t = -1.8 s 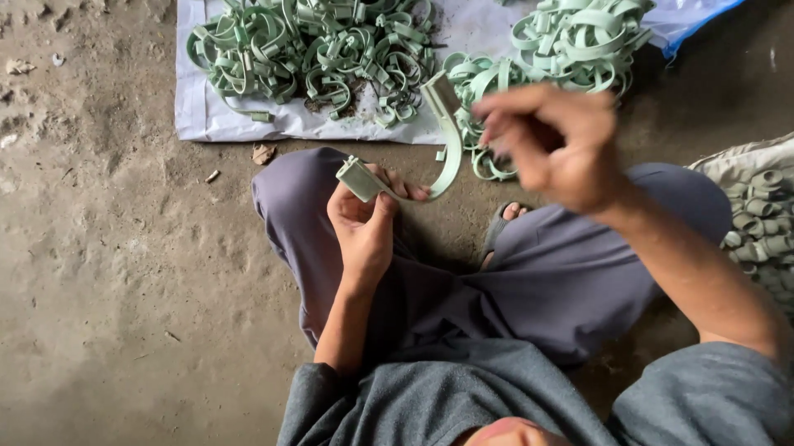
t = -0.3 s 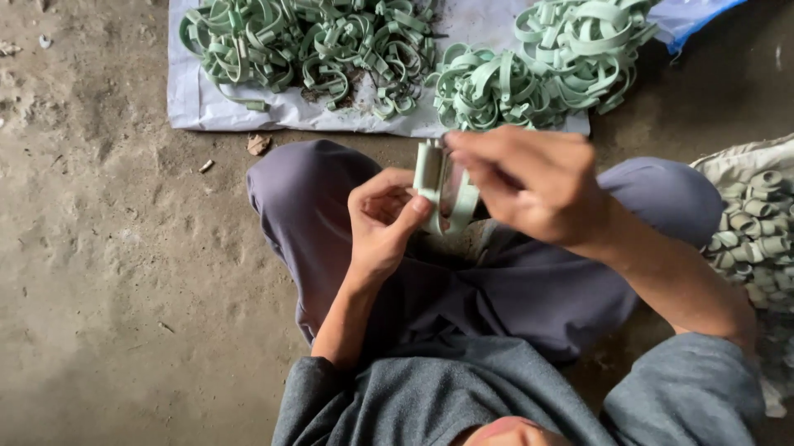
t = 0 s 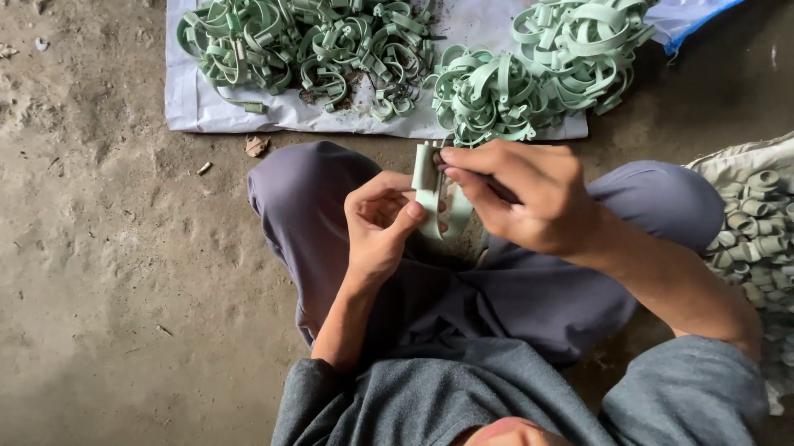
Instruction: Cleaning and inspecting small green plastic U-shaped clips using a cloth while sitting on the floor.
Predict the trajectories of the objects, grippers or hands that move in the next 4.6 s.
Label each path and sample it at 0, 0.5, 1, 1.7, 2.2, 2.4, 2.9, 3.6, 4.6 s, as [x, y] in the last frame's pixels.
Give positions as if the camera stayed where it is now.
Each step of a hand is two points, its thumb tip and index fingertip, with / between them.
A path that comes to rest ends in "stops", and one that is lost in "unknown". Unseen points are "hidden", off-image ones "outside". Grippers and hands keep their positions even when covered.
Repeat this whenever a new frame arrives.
green U-shaped plastic clip: [437, 223] [423, 168] [438, 174] [430, 165] [438, 162] [437, 161] [338, 181] [418, 173] [468, 174]
maroon cleaning cloth: [494, 186] [503, 192] [506, 142] [491, 167] [473, 149] [462, 175] [502, 168] [495, 172] [520, 143]
left hand: [421, 206]/[425, 193] [419, 186]/[413, 182] [440, 198]/[436, 174] [415, 192]/[428, 167] [417, 197]/[433, 171] [411, 202]/[434, 172] [387, 189]/[402, 164] [401, 189]/[401, 179] [438, 239]/[428, 182]
right hand: [453, 173]/[449, 155] [458, 185]/[453, 171] [470, 170]/[453, 175] [475, 147]/[473, 136] [459, 156]/[451, 148] [472, 151]/[460, 144] [477, 140]/[468, 136] [490, 144]/[487, 139] [493, 114]/[496, 126]

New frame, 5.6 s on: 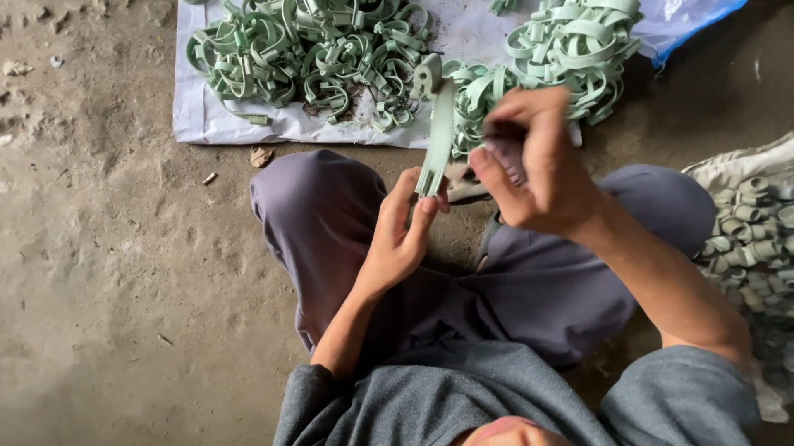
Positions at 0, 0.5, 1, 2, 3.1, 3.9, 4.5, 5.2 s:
green U-shaped plastic clip: [440, 130] [437, 127] [435, 133] [425, 169] [475, 227] [456, 201] [452, 172] [470, 193]
maroon cleaning cloth: [504, 151] [483, 181] [482, 185] [485, 143] [490, 176] [513, 165] [531, 150] [502, 155]
left hand: [430, 198]/[444, 194] [440, 210]/[441, 182] [436, 219]/[438, 185] [462, 193]/[448, 224] [464, 232]/[479, 255] [409, 210]/[389, 164] [461, 191]/[436, 208] [474, 215]/[440, 229]
right hand: [477, 154]/[499, 122] [444, 170]/[437, 177] [437, 184]/[426, 188] [448, 214]/[439, 171] [465, 179]/[471, 179] [483, 144]/[509, 144] [493, 124]/[495, 120] [474, 124]/[471, 129]

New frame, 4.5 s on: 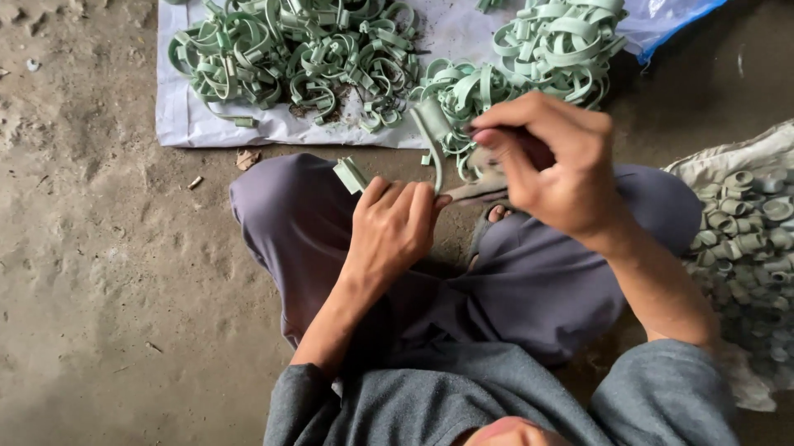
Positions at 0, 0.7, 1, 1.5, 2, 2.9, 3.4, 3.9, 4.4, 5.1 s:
green U-shaped plastic clip: [438, 176] [457, 197] [459, 203] [430, 187] [408, 195] [408, 193] [387, 186] [392, 192] [422, 198] [428, 202]
maroon cleaning cloth: [515, 155] [487, 159] [497, 174] [511, 158] [505, 166] [492, 167] [475, 162] [453, 181] [469, 189] [474, 182]
left hand: [447, 195]/[422, 213] [461, 218]/[428, 233] [460, 222]/[429, 233] [436, 203]/[406, 226] [404, 224]/[395, 238] [378, 218]/[397, 255] [369, 208]/[373, 243] [370, 221]/[384, 255] [423, 225]/[428, 234] [435, 223]/[415, 230]
right hand: [476, 129]/[478, 125] [458, 128]/[455, 133] [463, 143]/[461, 147] [477, 129]/[480, 124] [464, 156]/[460, 146] [475, 146]/[477, 131] [459, 151]/[442, 150] [468, 130]/[446, 124] [437, 170]/[425, 161] [426, 174]/[449, 184]

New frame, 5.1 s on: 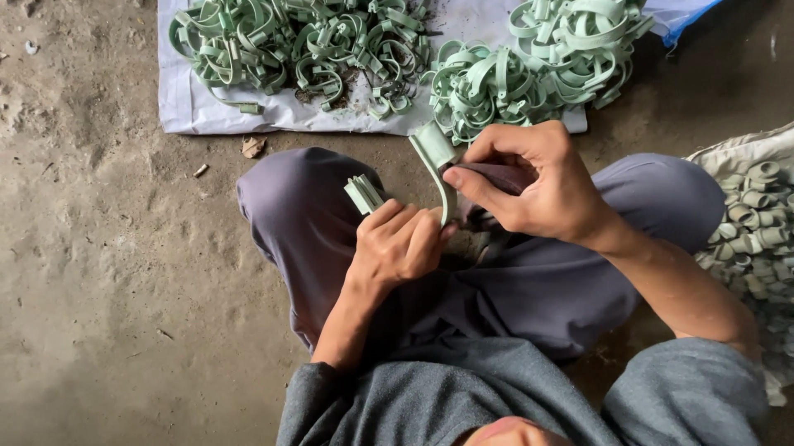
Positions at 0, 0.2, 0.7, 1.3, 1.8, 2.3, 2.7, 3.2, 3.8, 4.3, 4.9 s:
green U-shaped plastic clip: [445, 202] [445, 233] [438, 189] [412, 184] [418, 190] [390, 212] [408, 224] [419, 221] [418, 213] [396, 181] [407, 186]
maroon cleaning cloth: [496, 183] [494, 169] [508, 173] [524, 171] [500, 184] [542, 154] [505, 195] [490, 201] [484, 188] [533, 177] [528, 144]
left hand: [453, 225]/[432, 231] [449, 271]/[425, 271] [431, 222]/[440, 237] [391, 207]/[406, 238] [401, 217]/[415, 250] [366, 233]/[375, 264] [394, 251]/[398, 266] [411, 248]/[409, 260] [411, 241]/[405, 259] [363, 192]/[375, 240] [374, 194]/[387, 243]
right hand: [446, 175]/[470, 185] [454, 155]/[467, 163] [467, 156]/[475, 157] [480, 153]/[479, 155] [462, 162]/[464, 178] [502, 142]/[507, 122] [467, 185]/[474, 164] [454, 185]/[455, 174] [452, 165]/[451, 155] [503, 144]/[504, 132] [481, 164]/[450, 160]

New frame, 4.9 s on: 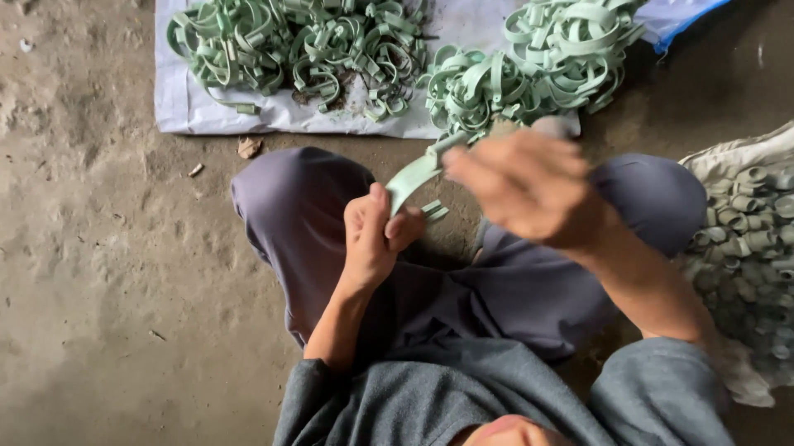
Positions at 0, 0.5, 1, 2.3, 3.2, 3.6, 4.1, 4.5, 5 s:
green U-shaped plastic clip: [407, 181] [441, 200] [455, 221] [492, 171] [452, 142] [456, 154] [455, 159] [465, 160] [439, 157]
maroon cleaning cloth: [527, 139] [544, 169] [524, 164] [549, 166] [512, 179] [504, 179] [486, 186] [507, 154] [465, 195]
left hand: [374, 189]/[386, 238] [442, 229]/[413, 244] [467, 245]/[426, 247] [497, 256]/[482, 224] [459, 208]/[449, 207] [463, 223]/[462, 202] [451, 223]/[457, 203] [464, 229]/[457, 218] [426, 209]/[449, 219]
right hand: [481, 158]/[451, 154] [502, 141]/[497, 134] [497, 120]/[495, 122] [517, 120]/[526, 119] [468, 181]/[461, 177] [463, 160]/[457, 156] [466, 155]/[452, 153] [485, 128]/[487, 132] [446, 165]/[430, 163]

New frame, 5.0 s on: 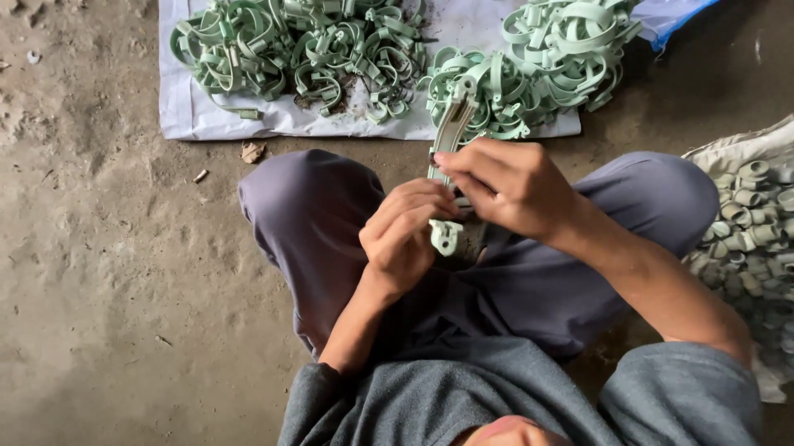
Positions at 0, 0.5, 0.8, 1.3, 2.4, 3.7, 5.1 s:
green U-shaped plastic clip: [443, 155] [443, 164] [468, 172] [441, 198] [444, 181] [443, 183] [447, 177]
maroon cleaning cloth: [469, 192] [506, 142] [506, 148] [487, 195] [505, 138] [532, 148] [495, 191]
left hand: [431, 206]/[454, 215] [426, 206]/[441, 210] [438, 202]/[451, 218] [448, 192]/[454, 204] [449, 204]/[457, 179] [439, 198]/[445, 180] [456, 207]/[443, 196]
right hand: [450, 164]/[434, 162] [488, 146]/[463, 148] [538, 88]/[512, 77] [451, 173]/[440, 159] [465, 179]/[447, 169] [518, 103]/[513, 94] [446, 186]/[457, 182]

